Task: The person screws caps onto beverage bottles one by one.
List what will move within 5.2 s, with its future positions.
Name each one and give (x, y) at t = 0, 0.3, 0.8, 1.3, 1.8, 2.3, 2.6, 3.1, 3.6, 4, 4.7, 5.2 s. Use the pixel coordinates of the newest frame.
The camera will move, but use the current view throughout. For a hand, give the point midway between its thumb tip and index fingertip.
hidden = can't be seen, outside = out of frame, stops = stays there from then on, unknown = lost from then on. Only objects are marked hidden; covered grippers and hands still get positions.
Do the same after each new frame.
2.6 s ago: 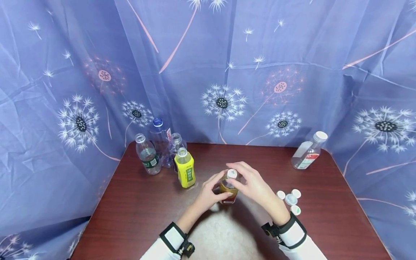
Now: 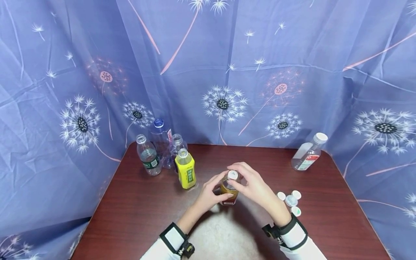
amber tea bottle with red label: (229, 191) (229, 191) (229, 191) (229, 191) (229, 191) (229, 191) (229, 191) (229, 191) (229, 191) (230, 191) (244, 186) (266, 175)
white cap of the amber tea bottle: (233, 175) (233, 174) (233, 175) (233, 175) (233, 175) (233, 175) (233, 175) (233, 175) (233, 175) (233, 175) (250, 170) (275, 160)
right hand: (231, 175) (231, 175) (230, 175) (231, 175) (231, 174) (231, 176) (232, 177) (232, 177) (232, 176) (232, 179) (250, 177) (274, 168)

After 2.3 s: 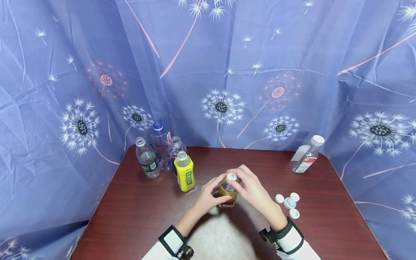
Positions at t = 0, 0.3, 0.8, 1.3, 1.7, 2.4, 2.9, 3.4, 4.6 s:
amber tea bottle with red label: (228, 193) (228, 193) (228, 193) (228, 193) (228, 193) (242, 188) (265, 177) (284, 167) (292, 161)
white cap of the amber tea bottle: (231, 177) (232, 177) (232, 177) (232, 177) (232, 177) (248, 172) (273, 162) (292, 153) (301, 147)
left hand: (231, 185) (231, 185) (231, 186) (231, 185) (231, 185) (226, 184) (223, 185) (220, 186) (222, 193)
right hand: (230, 177) (230, 178) (230, 179) (230, 178) (231, 181) (249, 179) (272, 169) (292, 161) (304, 159)

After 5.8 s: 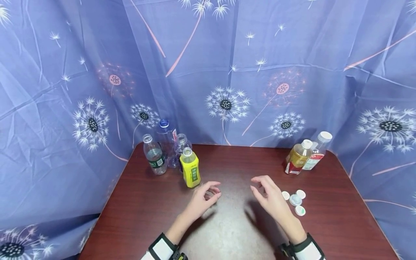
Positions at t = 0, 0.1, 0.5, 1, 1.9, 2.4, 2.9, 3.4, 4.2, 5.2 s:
yellow-labeled bottle: (190, 168) (190, 168) (190, 168) (190, 168) (197, 172) (211, 177) (223, 182) (231, 187) stops
left hand: (222, 190) (223, 190) (202, 176) (185, 165) (196, 171) (211, 177) (222, 182) (231, 186) stops
right hand: (254, 185) (254, 186) (257, 185) (258, 186) (260, 188) (258, 189) (258, 189) (256, 190) (272, 188) (286, 197)

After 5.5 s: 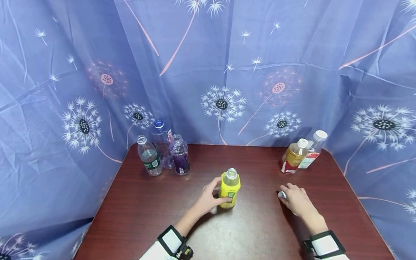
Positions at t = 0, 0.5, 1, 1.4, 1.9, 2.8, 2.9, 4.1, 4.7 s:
white cap of the yellow bottle: (281, 194) (269, 182) (241, 169) (235, 172) stops
right hand: (282, 196) (268, 183) (241, 172) (235, 173) (232, 173) stops

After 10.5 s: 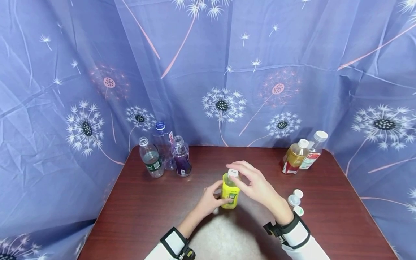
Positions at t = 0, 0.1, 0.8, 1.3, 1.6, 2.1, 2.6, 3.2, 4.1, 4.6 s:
right hand: (231, 173) (231, 174) (231, 173) (232, 174) (231, 173) (232, 174) (232, 173) (232, 173) (233, 175) (235, 184)

